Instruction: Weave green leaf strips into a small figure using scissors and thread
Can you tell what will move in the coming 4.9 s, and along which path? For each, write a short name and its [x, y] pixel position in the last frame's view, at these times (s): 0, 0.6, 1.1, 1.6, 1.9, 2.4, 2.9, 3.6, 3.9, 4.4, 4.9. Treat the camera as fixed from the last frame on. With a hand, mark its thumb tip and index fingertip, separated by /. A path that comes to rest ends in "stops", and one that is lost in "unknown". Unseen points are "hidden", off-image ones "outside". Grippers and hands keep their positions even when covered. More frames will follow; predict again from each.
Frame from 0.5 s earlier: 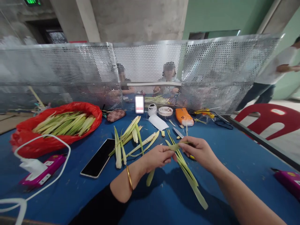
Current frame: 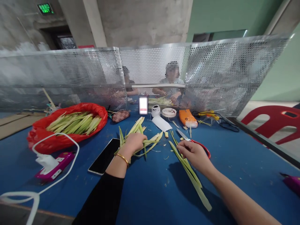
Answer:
bunch of green leaf strips: [138, 133] [170, 164] [178, 171] [174, 158] [164, 150] [158, 153] [160, 155] [160, 135] [161, 138] [150, 146] [163, 149]
left hand: [144, 142]/[146, 143] [173, 136]/[172, 152] [186, 149]/[185, 163] [178, 144]/[180, 151] [164, 133]/[166, 138] [158, 138]/[160, 141] [161, 139]/[164, 143] [162, 135]/[165, 141] [166, 140]/[166, 145] [149, 134]/[151, 136] [163, 134]/[166, 138]
right hand: [177, 146]/[179, 151] [181, 142]/[176, 142] [179, 144]/[179, 146] [182, 139]/[179, 141] [164, 169]/[168, 176] [185, 159]/[188, 161] [186, 151]/[186, 154] [179, 150]/[177, 148] [182, 147]/[179, 145] [186, 151]/[186, 153] [167, 160]/[171, 163]

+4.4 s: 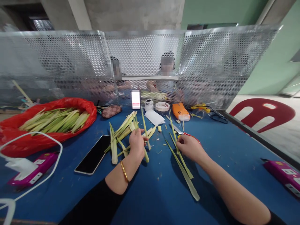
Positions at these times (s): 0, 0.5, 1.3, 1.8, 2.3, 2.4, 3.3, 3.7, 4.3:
bunch of green leaf strips: [142, 141] [155, 144] [151, 146] [156, 150] [158, 153] [159, 155] [163, 156] [169, 146] [165, 171]
left hand: [141, 129]/[143, 131] [155, 129]/[158, 133] [152, 128]/[154, 133] [160, 134]/[160, 138] [161, 137]/[163, 141] [163, 139]/[164, 142] [170, 141]/[169, 147] [172, 145]/[173, 153] [178, 143]/[183, 156]
right hand: [178, 144]/[178, 146] [160, 155]/[164, 158] [176, 156]/[179, 157] [172, 141]/[176, 145] [165, 146]/[169, 150] [166, 145]/[169, 149] [166, 140]/[166, 142] [171, 136]/[169, 136] [175, 142]/[176, 145]

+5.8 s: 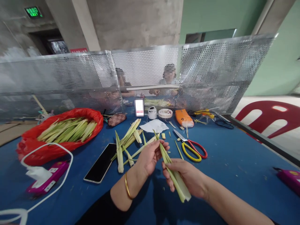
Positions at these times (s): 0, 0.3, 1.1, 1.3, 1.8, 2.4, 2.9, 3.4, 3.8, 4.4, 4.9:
bunch of green leaf strips: [172, 172] [165, 162] [149, 165] [149, 161] [147, 156] [148, 157] [152, 167] [156, 173] [156, 175] [157, 173] [153, 171]
piece of white thread: hidden hidden hidden hidden hidden [169, 116] [176, 145] [174, 150] [173, 153] [172, 152] [168, 144]
left hand: [160, 140]/[162, 141] [154, 137]/[157, 138] [150, 137]/[151, 138] [150, 138]/[152, 139] [146, 142]/[149, 143] [149, 144]/[150, 145] [157, 144]/[159, 147] [166, 148]/[166, 153] [167, 149]/[167, 154] [164, 147]/[166, 153] [158, 144]/[159, 147]
right hand: [164, 163]/[163, 168] [164, 165]/[160, 169] [177, 149]/[176, 148] [190, 148]/[189, 147] [177, 128]/[176, 130] [169, 112]/[169, 114] [180, 130]/[181, 136] [177, 134]/[177, 138] [175, 136]/[175, 140] [175, 138]/[175, 142] [186, 132]/[187, 133]

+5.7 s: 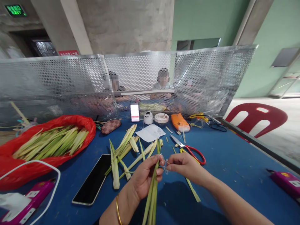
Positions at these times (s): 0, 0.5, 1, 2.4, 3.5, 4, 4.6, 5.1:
bunch of green leaf strips: [154, 186] [153, 184] [152, 185] [154, 188] [156, 190] [156, 188] [158, 184] [153, 175]
piece of white thread: [166, 167] [172, 153] [177, 154] [179, 173] [172, 169] [174, 168] [173, 169] [169, 162]
left hand: [160, 155]/[161, 159] [158, 154]/[159, 156] [156, 152]/[158, 156] [159, 153]/[161, 159] [161, 155]/[163, 162] [160, 154]/[162, 160] [166, 158]/[170, 167] [159, 154]/[161, 160]
right hand: [166, 165]/[171, 168] [196, 133]/[198, 137] [209, 130]/[206, 123] [201, 139]/[201, 136] [171, 157]/[173, 163] [175, 149]/[179, 153] [175, 150]/[177, 153] [178, 147]/[180, 149]

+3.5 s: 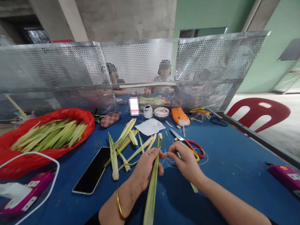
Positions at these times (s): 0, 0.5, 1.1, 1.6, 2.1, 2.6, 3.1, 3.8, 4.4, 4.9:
bunch of green leaf strips: [153, 181] [153, 180] [156, 176] [151, 168] [150, 171] [149, 170] [146, 174] [144, 170] [135, 161] [131, 158]
piece of white thread: [171, 161] [173, 161] [171, 162] [167, 155] [164, 156] [166, 155] [168, 149] [171, 149] [183, 154] [187, 136]
left hand: [160, 148]/[162, 155] [159, 147]/[160, 153] [165, 151]/[168, 159] [157, 147]/[159, 153] [156, 146]/[158, 149] [152, 145]/[156, 147] [151, 143]/[153, 145] [146, 143]/[148, 144] [133, 140]/[134, 139] [131, 136]/[133, 136]
right hand: [169, 151]/[171, 156] [174, 142]/[177, 146] [174, 143]/[175, 146] [177, 140]/[178, 142] [167, 155]/[165, 155] [171, 155]/[171, 157] [190, 132]/[190, 139] [222, 122]/[226, 126] [276, 128]/[276, 130] [298, 126]/[280, 123]

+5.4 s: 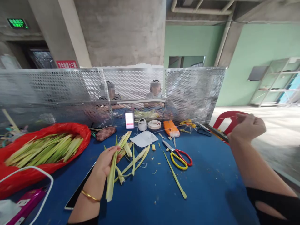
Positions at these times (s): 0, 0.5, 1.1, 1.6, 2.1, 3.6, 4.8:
bunch of green leaf strips: [113, 170] [114, 183] [135, 212] [107, 223] outside [132, 179] [147, 178]
red and yellow scissors: [177, 155] [177, 155] [177, 155] [177, 154] [211, 177] [170, 144] [175, 145]
piece of white thread: [176, 134] [185, 157] [161, 188] [151, 188] [153, 187] [157, 173] [159, 162]
left hand: [120, 149]/[120, 149] [127, 151]/[128, 153] [145, 181]/[146, 186] [126, 188]/[124, 195] [128, 184]/[128, 191] [138, 155]/[139, 158] [158, 154]/[158, 161]
right hand: [249, 118]/[237, 116] [194, 127]/[194, 131] outside [183, 161]/[178, 150] [205, 169]/[199, 174] [170, 150]/[168, 149] [155, 161]/[160, 166]

